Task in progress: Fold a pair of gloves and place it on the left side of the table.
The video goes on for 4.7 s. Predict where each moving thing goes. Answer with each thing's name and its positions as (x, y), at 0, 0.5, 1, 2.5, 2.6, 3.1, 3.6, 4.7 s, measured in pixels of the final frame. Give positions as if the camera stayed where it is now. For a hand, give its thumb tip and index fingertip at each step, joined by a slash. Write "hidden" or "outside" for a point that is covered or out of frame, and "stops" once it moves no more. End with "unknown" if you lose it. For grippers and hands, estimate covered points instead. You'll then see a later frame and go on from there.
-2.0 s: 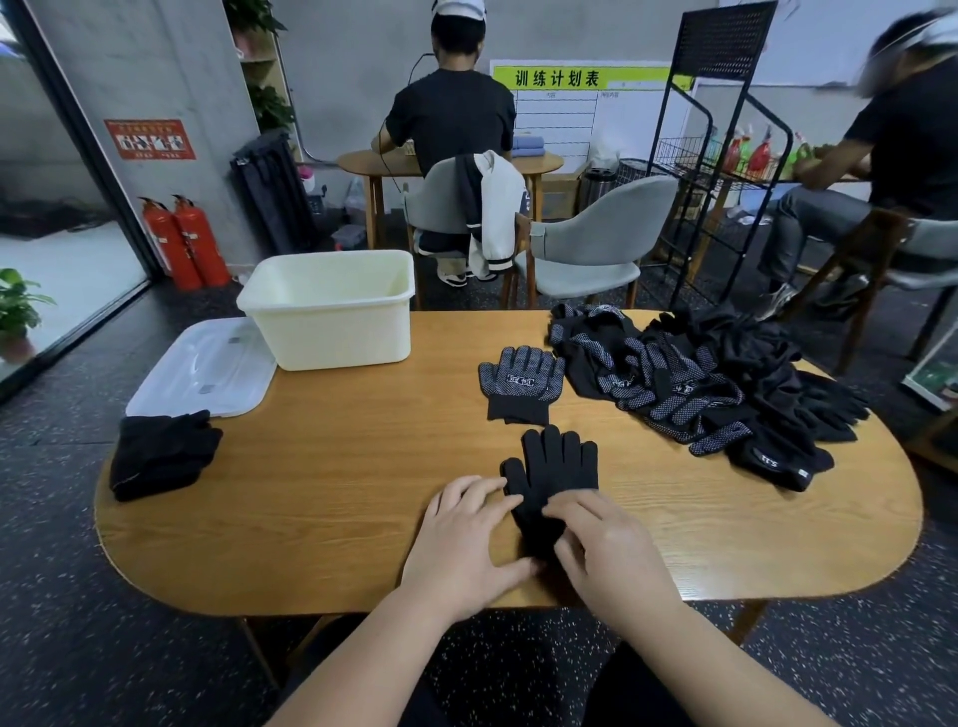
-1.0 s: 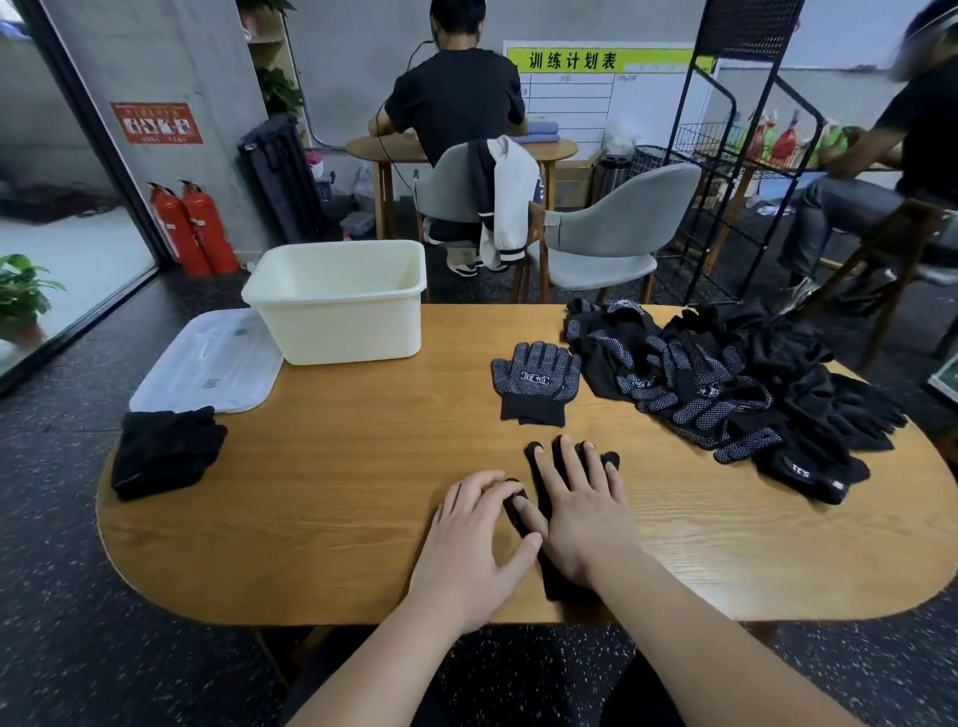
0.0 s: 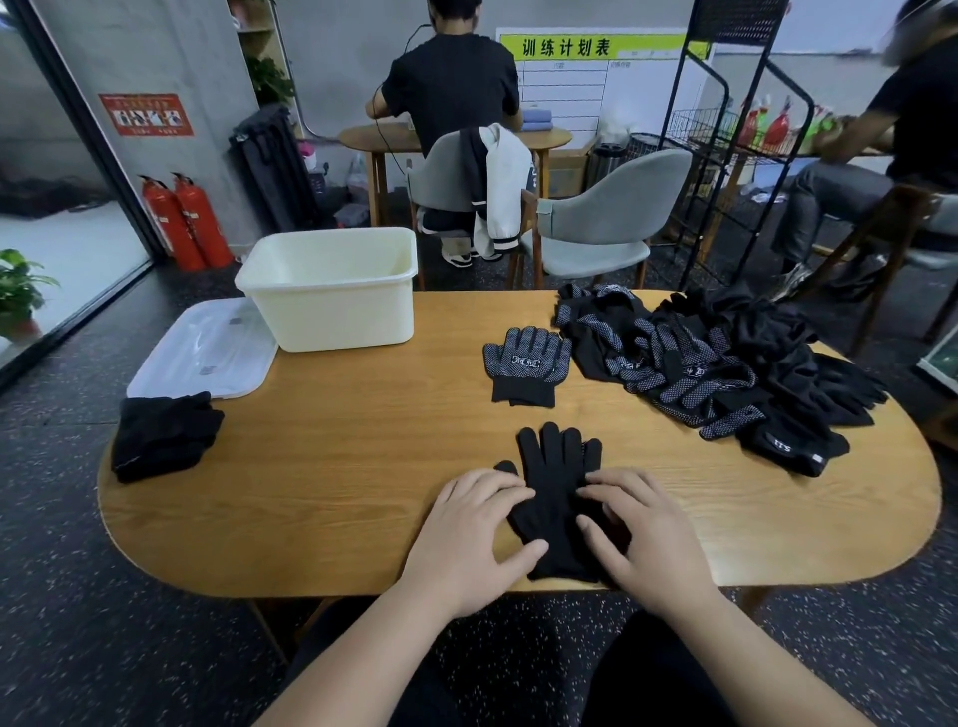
pair of black gloves: (554, 502) (547, 484) (548, 483) (551, 480) (551, 479) (545, 471) (542, 474) (373, 468)
left hand: (542, 533)/(534, 486) (530, 520)/(528, 486) (520, 518)/(529, 509) (527, 473)/(527, 448) (521, 479)/(526, 463) (558, 548)/(543, 475) (545, 527)/(534, 468) (358, 503)/(357, 470)
right hand: (583, 515)/(579, 489) (566, 540)/(568, 519) (567, 533)/(572, 521) (572, 478)/(588, 463) (571, 479)/(585, 464) (556, 493)/(551, 447) (561, 497)/(553, 472) (390, 508)/(389, 466)

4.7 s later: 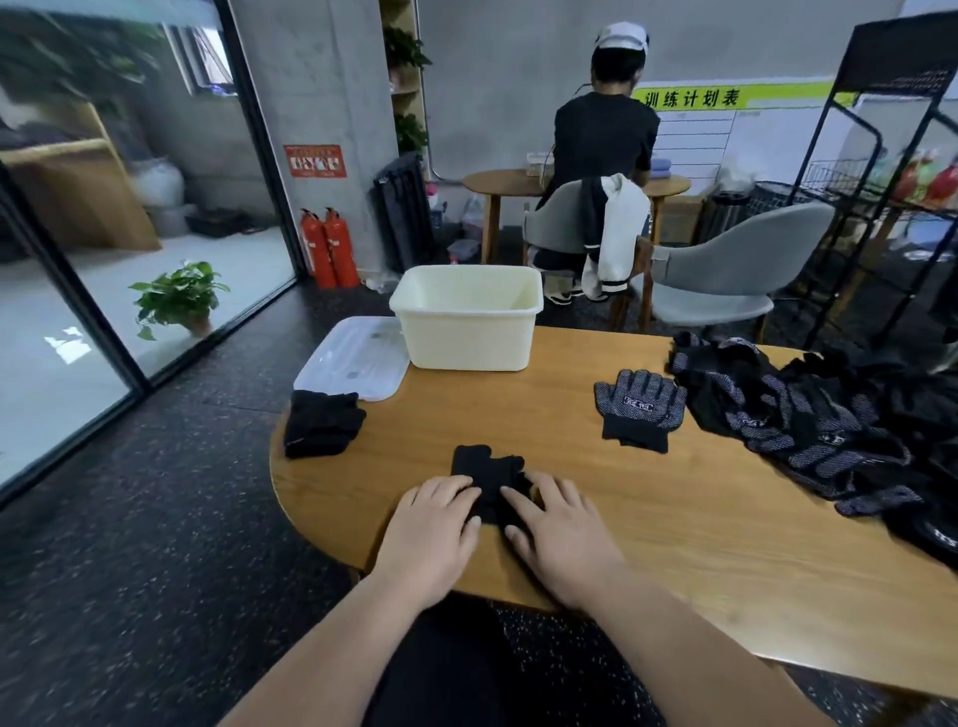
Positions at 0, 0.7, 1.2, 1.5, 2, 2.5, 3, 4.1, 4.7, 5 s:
pair of black gloves: (491, 483) (406, 433) (399, 421) (398, 419) (398, 426) stops
black glove with grip dots: hidden hidden hidden hidden hidden hidden hidden (748, 437) (707, 481) (725, 477)
left hand: (478, 511)/(477, 482) (429, 467)/(416, 434) (432, 458)/(407, 425) (433, 457)/(407, 422) (505, 488)/(486, 442) (622, 507)/(609, 460) (673, 501)/(653, 460) (664, 496)/(645, 474) (663, 501)/(645, 480) (660, 504)/(646, 480)
right hand: (508, 522)/(507, 483) (468, 492)/(475, 453) (468, 490)/(474, 452) (477, 487)/(481, 454) (544, 490)/(545, 458) (672, 484)/(677, 459) (735, 460)/(743, 448) (756, 410)/(756, 398) (720, 531)/(713, 499) (710, 517)/(718, 479)

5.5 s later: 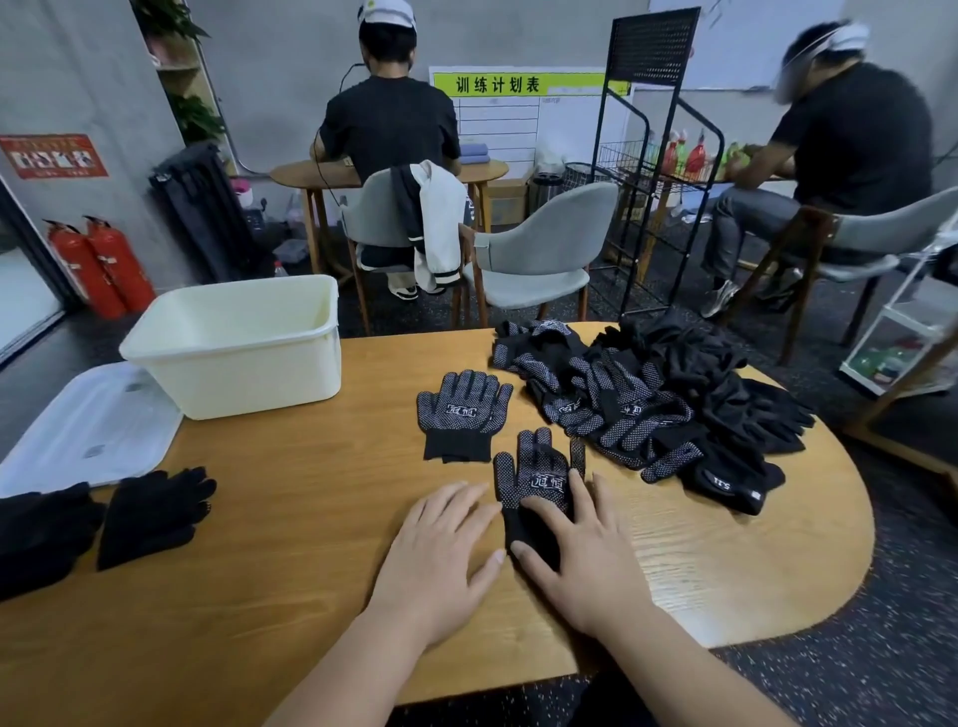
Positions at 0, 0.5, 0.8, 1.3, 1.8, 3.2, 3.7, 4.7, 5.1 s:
black glove with grip dots: (536, 489) (535, 493) (539, 491) (540, 496) (540, 496) (540, 496) (540, 496) (540, 496) (508, 516)
black glove with grip dots: hidden hidden (617, 425) (617, 425) (599, 420) (551, 441) (508, 423) (390, 531) (386, 556)
left hand: (500, 548)/(496, 507) (512, 559)/(514, 518) (510, 558)/(510, 519) (519, 551)/(512, 520) (517, 546)/(506, 515) (527, 561)/(523, 526) (453, 529)/(453, 512) (384, 582)/(392, 551) (386, 563)/(389, 534)
right hand: (516, 543)/(527, 493) (527, 537)/(535, 489) (535, 529)/(540, 485) (584, 494)/(603, 471) (620, 424)/(610, 416) (592, 466)/(587, 438) (507, 385)/(510, 364) (456, 551)/(454, 520) (481, 541)/(482, 503)

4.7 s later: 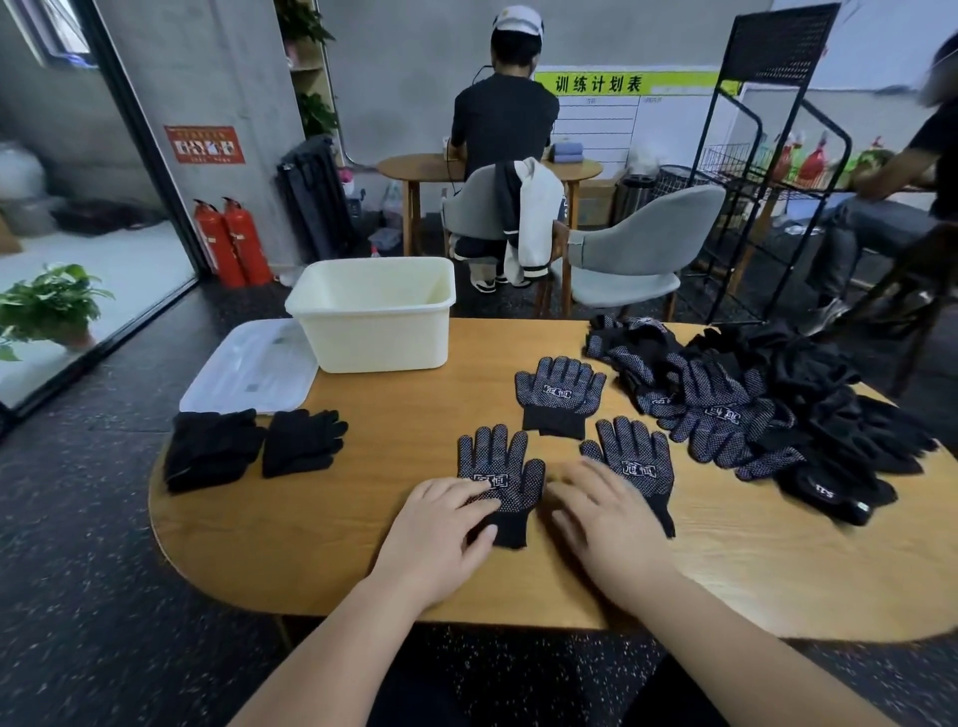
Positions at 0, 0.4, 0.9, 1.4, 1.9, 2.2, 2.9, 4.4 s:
black glove with grip dots: (636, 471) (609, 485) (593, 503) (590, 515) (589, 504) (586, 502) (587, 546) (592, 520)
black glove with grip dots: (498, 483) (497, 502) (490, 495) (469, 504) (472, 499) (474, 500) (574, 493) (590, 509)
left hand: (492, 524)/(496, 502) (498, 507)/(497, 486) (528, 513)/(515, 463) (501, 539)/(502, 533) (506, 538)/(500, 537) (500, 528)/(497, 529) (509, 525)/(510, 508) (580, 576)/(546, 500)
right hand: (556, 509)/(554, 484) (581, 503)/(581, 472) (548, 515)/(564, 469) (578, 557)/(569, 539) (584, 555)/(579, 537) (559, 555)/(564, 530) (594, 446)/(582, 438) (608, 581)/(591, 559)

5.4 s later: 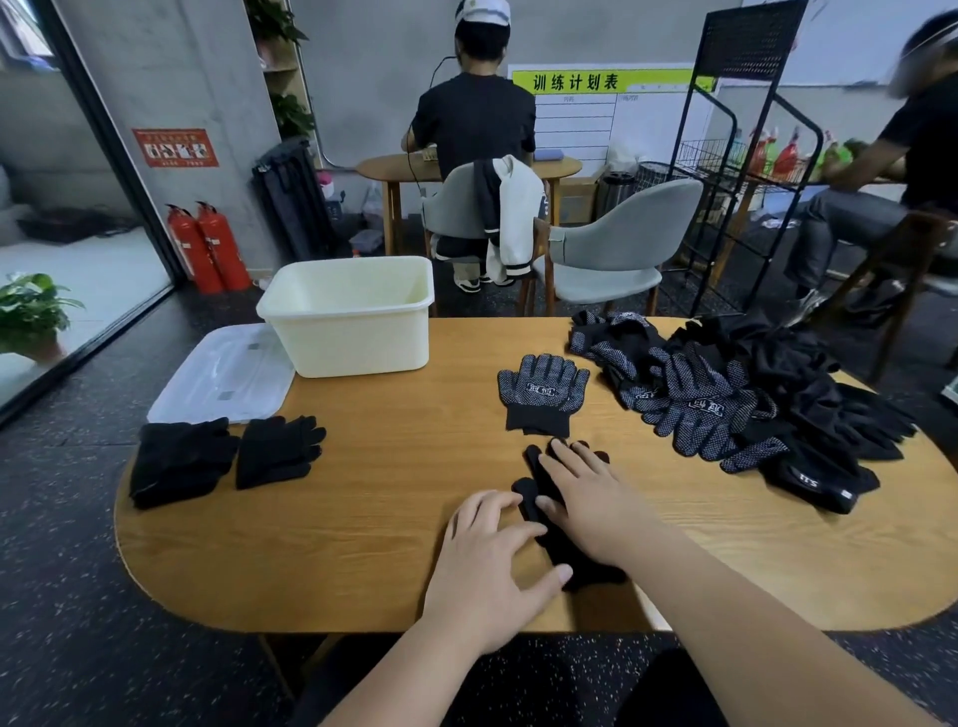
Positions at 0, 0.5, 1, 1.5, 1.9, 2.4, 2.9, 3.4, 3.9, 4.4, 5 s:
black glove with grip dots: (566, 517) (551, 521) (564, 537) (563, 525) (561, 520) (565, 516) (568, 530) (571, 527) (586, 518) (578, 514) (467, 530)
black glove with grip dots: (563, 511) (548, 516) (562, 532) (563, 520) (561, 515) (566, 512) (568, 526) (571, 524) (586, 515) (577, 510) (467, 527)
left hand: (569, 563)/(548, 521) (533, 529)/(532, 515) (552, 548)/(532, 500) (549, 548)/(539, 506) (543, 552)/(543, 542) (537, 554)/(546, 536) (538, 542)/(534, 508) (540, 545)/(540, 505) (571, 584)/(565, 514) (582, 601)/(570, 522) (440, 527)/(441, 497)
right hand: (540, 489)/(544, 447) (519, 500)/(537, 448) (580, 537)/(579, 482) (580, 559)/(579, 539) (571, 587)/(573, 561) (586, 560)/(585, 540) (593, 551)/(597, 545) (602, 521)/(608, 520) (617, 519)/(618, 496) (598, 518)/(593, 474) (501, 527)/(488, 507)

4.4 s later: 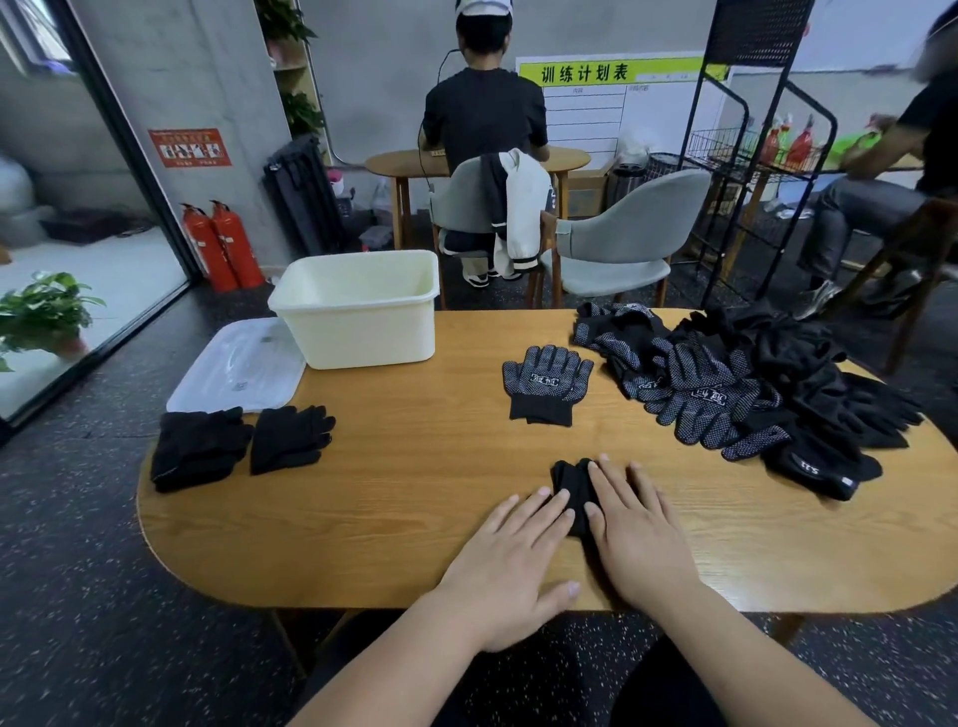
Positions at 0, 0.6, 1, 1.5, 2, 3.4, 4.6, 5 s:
black glove with grip dots: (576, 498) (474, 509) (384, 505) (349, 486) (285, 432) stops
black glove with grip dots: (575, 493) (474, 506) (385, 502) (349, 482) (285, 428) stops
left hand: (580, 581)/(570, 506) (443, 510)/(445, 482) (346, 495)/(341, 496) (324, 470)/(308, 456) (260, 421)/(249, 397) (421, 449)/(401, 401) (602, 475)/(587, 438) (599, 470)/(584, 438)
right hand: (597, 501)/(594, 460) (502, 511)/(490, 491) (404, 519)/(397, 487) (357, 509)/(355, 475) (288, 462)/(293, 421) (444, 451)/(450, 405) (665, 429)/(680, 411) (681, 389)/(691, 374)

